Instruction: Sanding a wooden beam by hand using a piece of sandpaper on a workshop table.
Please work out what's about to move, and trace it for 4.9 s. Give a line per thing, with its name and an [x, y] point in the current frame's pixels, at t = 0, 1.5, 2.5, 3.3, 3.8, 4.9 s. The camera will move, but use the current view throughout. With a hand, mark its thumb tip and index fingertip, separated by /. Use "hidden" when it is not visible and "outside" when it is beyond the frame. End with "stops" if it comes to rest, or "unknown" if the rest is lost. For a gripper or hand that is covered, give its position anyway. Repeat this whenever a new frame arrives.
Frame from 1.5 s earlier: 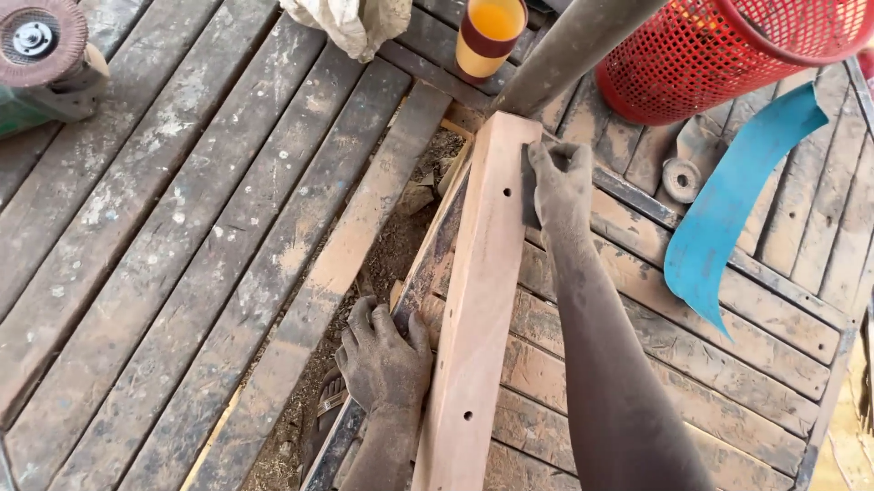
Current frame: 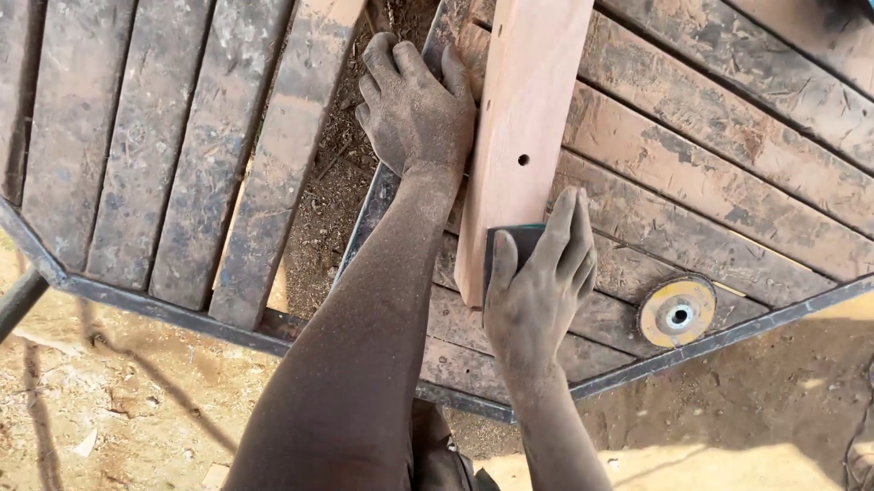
wooden beam with drilled holes: [526, 109] [526, 109] [526, 109] [536, 59] [539, 48] [539, 48]
dark folded piece of sandpaper: [511, 252] outside [529, 174] [528, 363] [529, 280] outside
left hand: [445, 48]/[410, 54] [443, 39]/[402, 41] [444, 35]/[412, 36] [561, 71]/[533, 59] [489, 122]/[483, 93] [454, 85]/[449, 49]
right hand: [503, 237]/[573, 195] outside [533, 126]/[607, 94] [547, 349]/[543, 338] [552, 249]/[552, 243] outside

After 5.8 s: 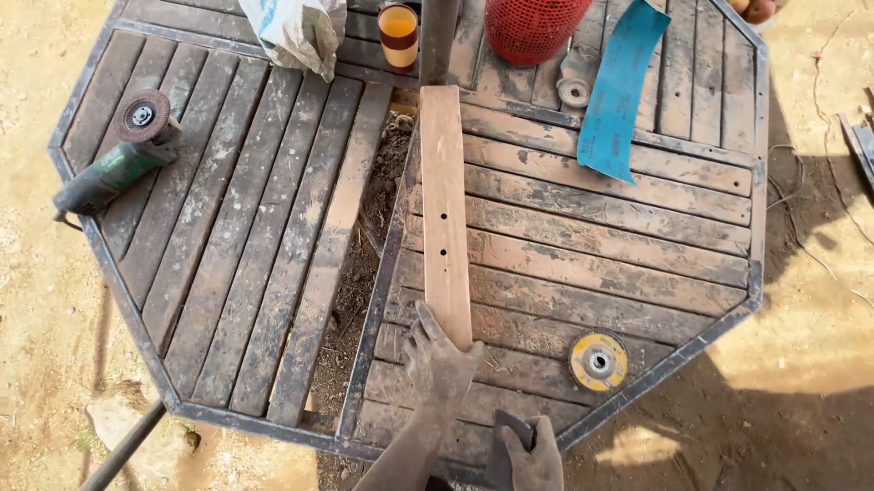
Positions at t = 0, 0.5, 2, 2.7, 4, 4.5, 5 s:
wooden beam with drilled holes: [445, 225] [401, 301] [466, 261] [515, 378] [452, 301] [443, 301] [422, 301]
dark folded piece of sandpaper: [508, 443] [578, 489] [593, 387] outside [578, 407] hidden hidden
left hand: [472, 344]/[416, 304] [349, 390]/[305, 322] [487, 391]/[491, 217] [617, 476]/[616, 311] [498, 93]/[476, 161] [460, 56]/[462, 131] [388, 46]/[378, 177]
right hand: [506, 424]/[518, 435] [590, 469]/[586, 432] [507, 397]/[563, 306] outside [567, 406]/[594, 300] [560, 407]/[549, 264] [546, 389]/[521, 255]

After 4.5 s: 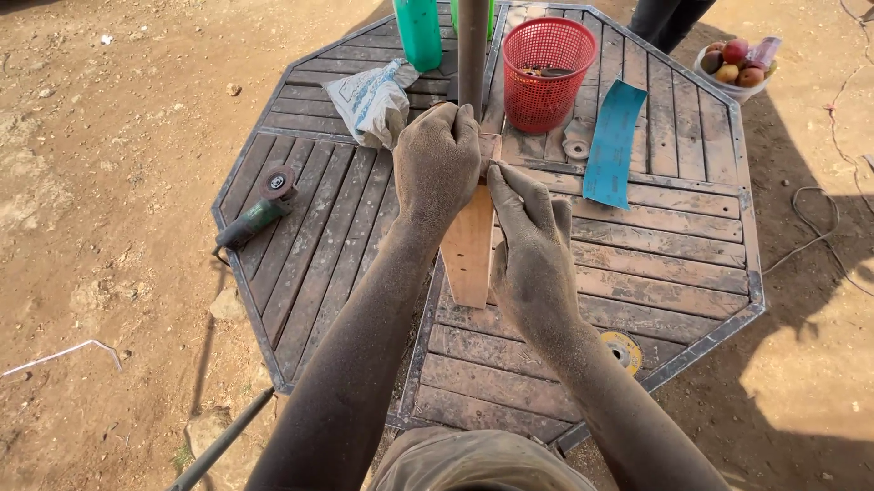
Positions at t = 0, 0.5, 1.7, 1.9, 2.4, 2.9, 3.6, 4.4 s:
wooden beam with drilled holes: [470, 239] [458, 237] [497, 279] [508, 265] [475, 266] [523, 263] [478, 230] [466, 214]
dark folded piece of sandpaper: hidden hidden [539, 260] [544, 265] [551, 253] [558, 243] hidden hidden
left hand: [464, 107]/[469, 135] [442, 106]/[438, 149] [468, 181]/[467, 200] [484, 159]/[485, 183] [459, 168]/[453, 176] [476, 171]/[473, 182] [422, 129]/[422, 143] [419, 105]/[430, 114]
right hand: [516, 246]/[493, 163] [504, 226]/[481, 156] [546, 255]/[503, 197] [554, 264]/[521, 188] [504, 230]/[474, 166] [569, 254]/[528, 195] [515, 208]/[494, 147] [479, 148]/[456, 100]

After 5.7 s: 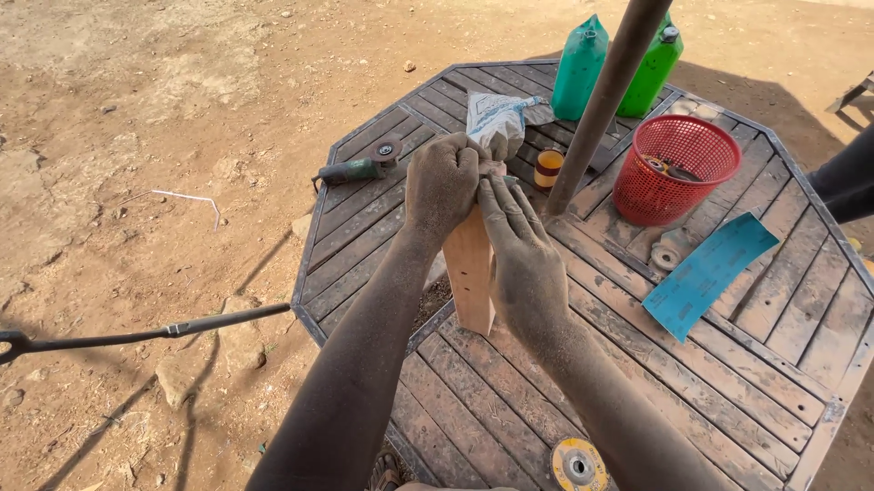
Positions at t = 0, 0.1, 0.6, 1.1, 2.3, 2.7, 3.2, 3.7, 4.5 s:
wooden beam with drilled holes: [470, 256] [478, 262] [486, 261] [483, 269] [478, 259] [468, 260] [476, 262] [483, 252] [474, 264]
dark folded piece of sandpaper: hidden hidden [526, 227] [505, 257] hidden hidden hidden [523, 221] [516, 237]
left hand: [462, 154]/[486, 158] [476, 164]/[497, 167] [478, 171]/[506, 175] [484, 167]/[471, 167] [462, 177]/[482, 161] [446, 170]/[470, 153] [458, 175]/[477, 158] [467, 177]/[487, 158] [458, 184]/[480, 164]
right hand: [498, 237]/[479, 185] [520, 208]/[506, 154] [535, 235]/[541, 196] [463, 258]/[499, 207] [513, 222]/[506, 180] [496, 231]/[485, 180] [507, 240]/[507, 189] [551, 219]/[539, 213] [494, 240]/[530, 217]

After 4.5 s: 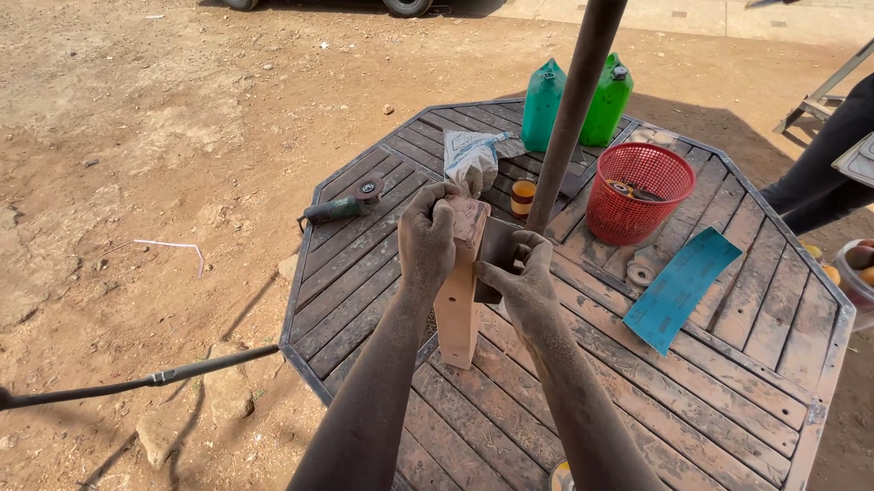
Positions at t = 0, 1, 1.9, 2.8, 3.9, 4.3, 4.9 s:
dark folded piece of sandpaper: [497, 256] [508, 231] [496, 248] [491, 213] [492, 232] stops
right hand: [476, 260]/[509, 238] [523, 237]/[527, 204] [502, 221]/[495, 213] [497, 178]/[492, 168] [495, 201]/[486, 185] [504, 203]/[490, 194] [509, 198]/[494, 192]

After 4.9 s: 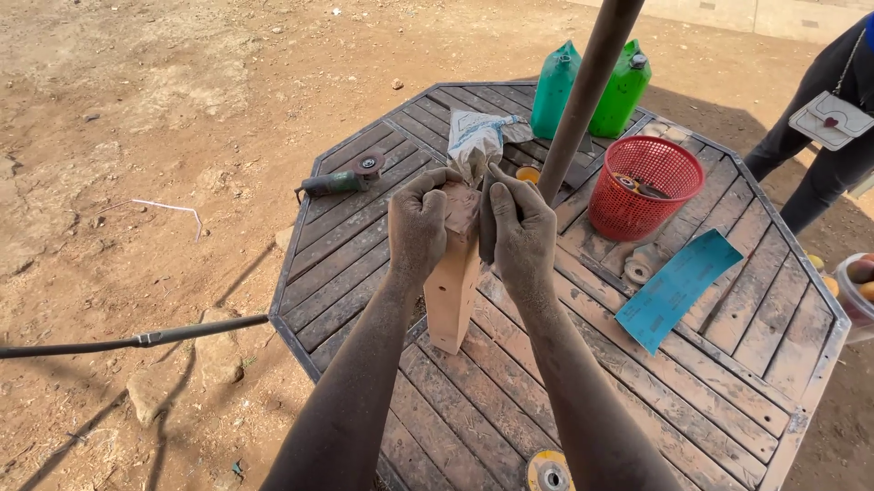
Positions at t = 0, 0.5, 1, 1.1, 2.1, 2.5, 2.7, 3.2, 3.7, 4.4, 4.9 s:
dark folded piece of sandpaper: [488, 215] [537, 215] [507, 232] [508, 226] [509, 216] [500, 231] [502, 231] [505, 221] [507, 225] [509, 227] [515, 212]
right hand: [505, 182]/[490, 175] [558, 186]/[556, 165] [491, 249]/[490, 211] [491, 241]/[485, 205] [498, 222]/[499, 189] [489, 239]/[485, 205] [490, 240]/[487, 204] [491, 229]/[493, 196] [490, 234]/[488, 199] [492, 239]/[496, 205] [500, 222]/[501, 188]

